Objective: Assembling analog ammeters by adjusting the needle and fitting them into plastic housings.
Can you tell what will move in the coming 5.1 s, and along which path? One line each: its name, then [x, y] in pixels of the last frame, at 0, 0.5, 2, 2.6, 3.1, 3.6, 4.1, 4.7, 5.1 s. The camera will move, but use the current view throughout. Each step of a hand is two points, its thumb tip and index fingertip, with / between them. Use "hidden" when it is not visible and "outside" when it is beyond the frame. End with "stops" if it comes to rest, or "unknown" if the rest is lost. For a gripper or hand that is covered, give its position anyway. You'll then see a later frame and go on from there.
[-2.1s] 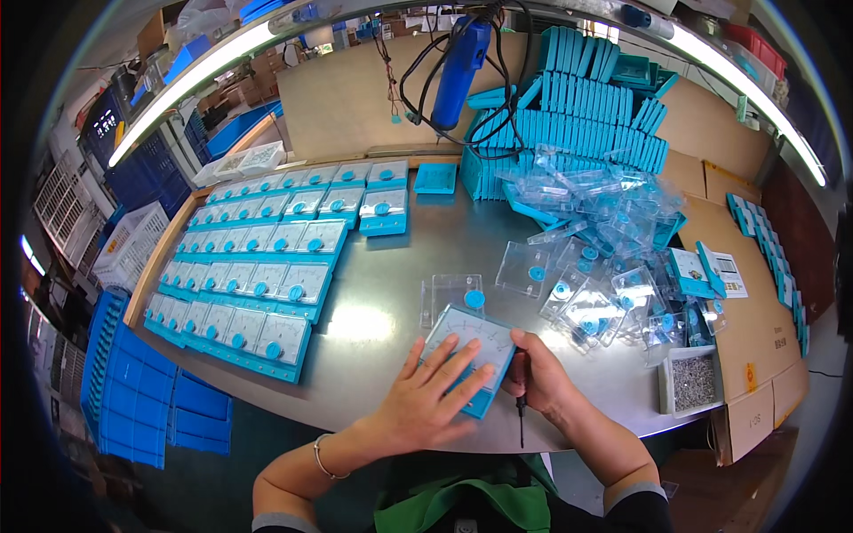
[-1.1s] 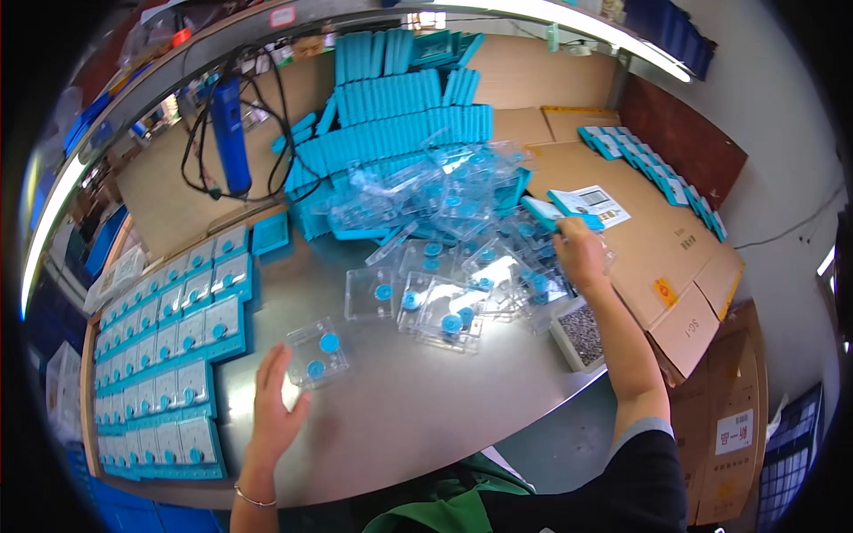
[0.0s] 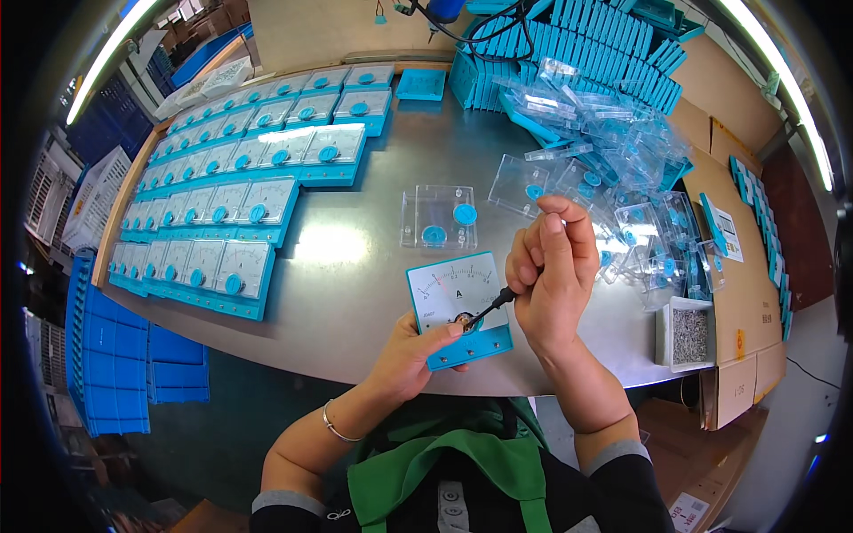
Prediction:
teal ammeter with white dial: [458, 310] [484, 323] [405, 269] [398, 289] [443, 323] [451, 329] [466, 337] [464, 345] [469, 350]
clear cover with blue knob: [446, 215] [446, 215] [485, 309] [481, 310] [446, 299] [452, 308] [464, 324] [470, 329] [476, 333]
left hand: [458, 327]/[464, 316] [477, 347]/[477, 328] [395, 287]/[397, 270] [386, 302]/[391, 287] [392, 304]/[436, 302] [398, 309]/[449, 313] [446, 351]/[457, 321] [447, 371]/[471, 340] [452, 376]/[475, 347]
right hand: [555, 218]/[542, 206] [525, 213]/[513, 204] [494, 346]/[487, 297] [498, 345]/[490, 299] [472, 334]/[466, 281] [474, 344]/[466, 296] [490, 363]/[479, 318] [478, 365]/[469, 358] [477, 381]/[473, 368]

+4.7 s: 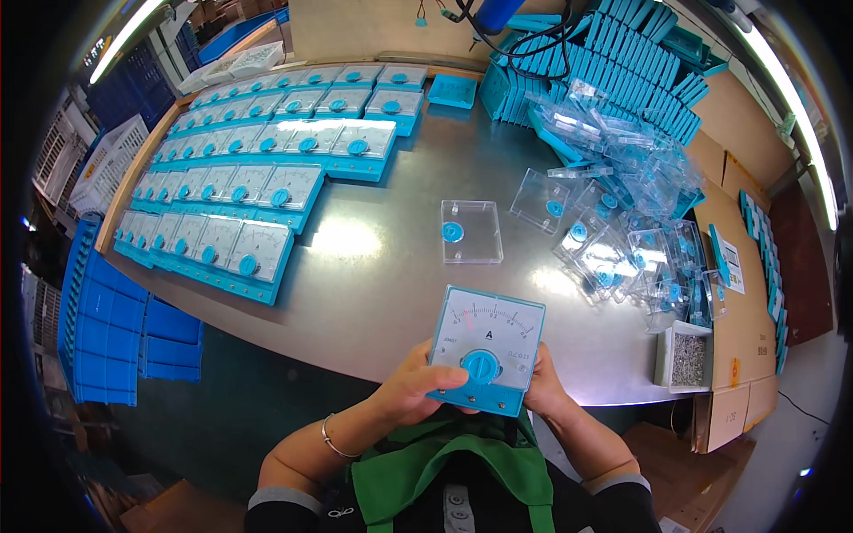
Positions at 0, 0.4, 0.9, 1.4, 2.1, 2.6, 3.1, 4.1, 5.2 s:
teal ammeter with white dial: [485, 349] [491, 353] [483, 333] [401, 261] [376, 270] [409, 327] [439, 337] [359, 232] [341, 201]
teal ammeter with white dial: [718, 255] [718, 255] [718, 255] [718, 255] [718, 255] [718, 255] [718, 255] [718, 255] [459, 278]
clear cover with blue knob: [488, 336] [493, 340] [485, 322] [378, 255] [339, 265] [374, 315] [419, 334] [356, 224] [343, 194]
teal back housing: [453, 91] [453, 91] [453, 91] [453, 91] [473, 163] [518, 318] [464, 333] [375, 244] hidden
small black screwdriver: hidden hidden [530, 406] hidden hidden [623, 352] hidden hidden hidden
left hand: [463, 374]/[485, 346] [468, 379]/[489, 353] [466, 367]/[481, 329] [406, 269]/[376, 204] [348, 287]/[369, 213] [391, 350]/[400, 258] [451, 384]/[431, 277] [349, 270]/[367, 230] [434, 273]/[470, 270]
right hand: [488, 372]/[480, 365] [486, 387]/[483, 375] [527, 356]/[512, 350] [445, 227]/[451, 207] [498, 148]/[497, 156] [524, 358]/[522, 293] [471, 402]/[489, 305] [550, 277]/[541, 266] [514, 327]/[499, 296]

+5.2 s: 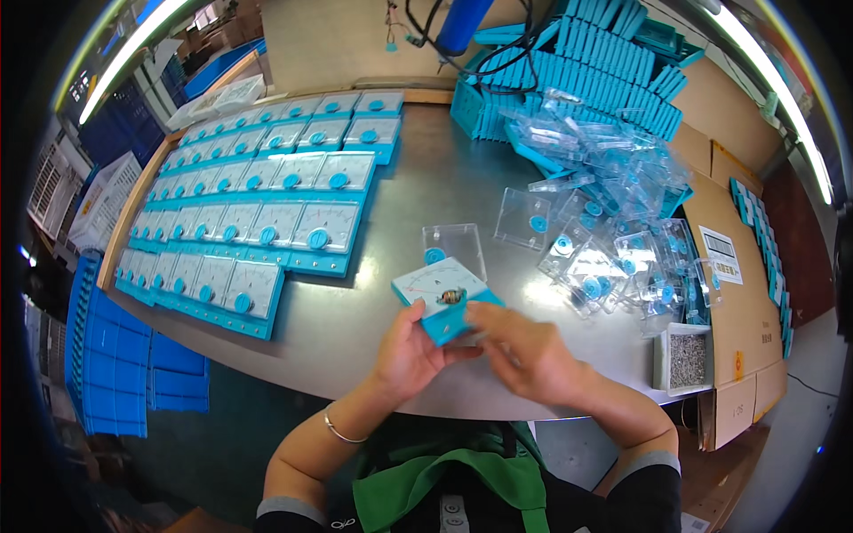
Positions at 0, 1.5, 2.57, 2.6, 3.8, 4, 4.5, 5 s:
teal ammeter with white dial: [446, 298] [382, 317] [388, 319] [386, 319] [452, 337] [453, 338] [454, 348] [453, 348]
clear cover with blue knob: [453, 251] [453, 306] [483, 301] [481, 301] [445, 319] [448, 320] [453, 336] [454, 339]
small black screwdriver: hidden [562, 328] hidden hidden hidden hidden hidden [530, 408]
left hand: [416, 298]/[453, 292] [381, 338]/[386, 318] [388, 339]/[390, 320] [387, 340]/[389, 321] [391, 327]/[436, 326] [392, 329]/[437, 329] [402, 335]/[445, 334] [442, 377]/[447, 338]
right hand: [496, 346]/[477, 317] [487, 318]/[480, 310] [496, 337]/[490, 293] [494, 336]/[489, 292] [459, 358]/[447, 306] [461, 357]/[449, 308] [470, 375]/[459, 327] [485, 374]/[487, 338]

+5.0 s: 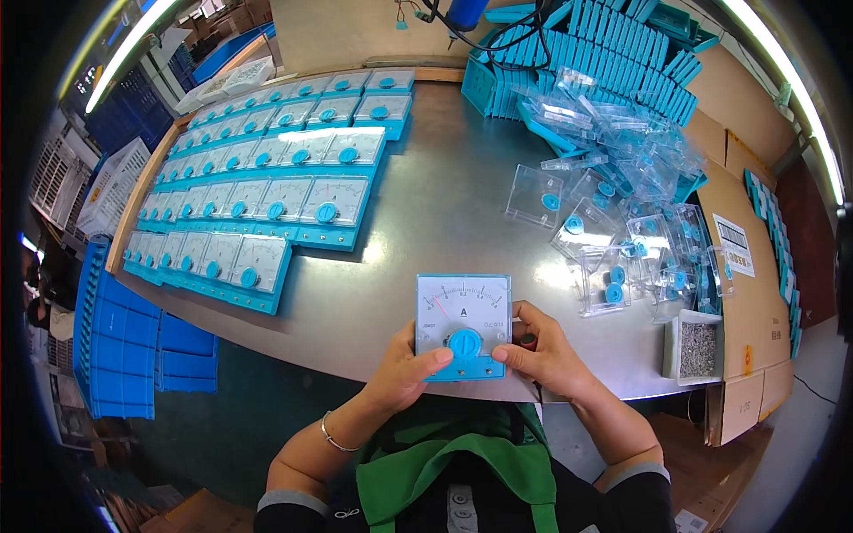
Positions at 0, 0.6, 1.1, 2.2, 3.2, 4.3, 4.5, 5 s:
teal ammeter with white dial: [462, 326] [471, 333] [483, 337] [412, 289] [408, 300] [396, 319] [416, 328] [434, 356]
clear cover with blue knob: [464, 316] [471, 320] [484, 325] [387, 288] [372, 283] [368, 314] [399, 322] [418, 351]
teal back housing: hidden hidden hidden hidden [567, 159] [480, 312] [447, 324] [462, 348]
small black screwdriver: [538, 390] hidden hidden hidden [604, 223] hidden hidden hidden
left hand: [449, 353]/[456, 315] [439, 351]/[465, 322] [456, 361]/[480, 332] [418, 305]/[379, 236] [384, 297]/[394, 242] [396, 355]/[381, 264] [434, 369]/[410, 271] [463, 401]/[430, 295]
right hand: [494, 353]/[497, 315] [479, 350]/[469, 346] [484, 372]/[481, 362] [439, 319]/[446, 299] [595, 156]/[598, 158] [484, 360]/[487, 282] [453, 377]/[467, 288] [468, 406]/[488, 314]

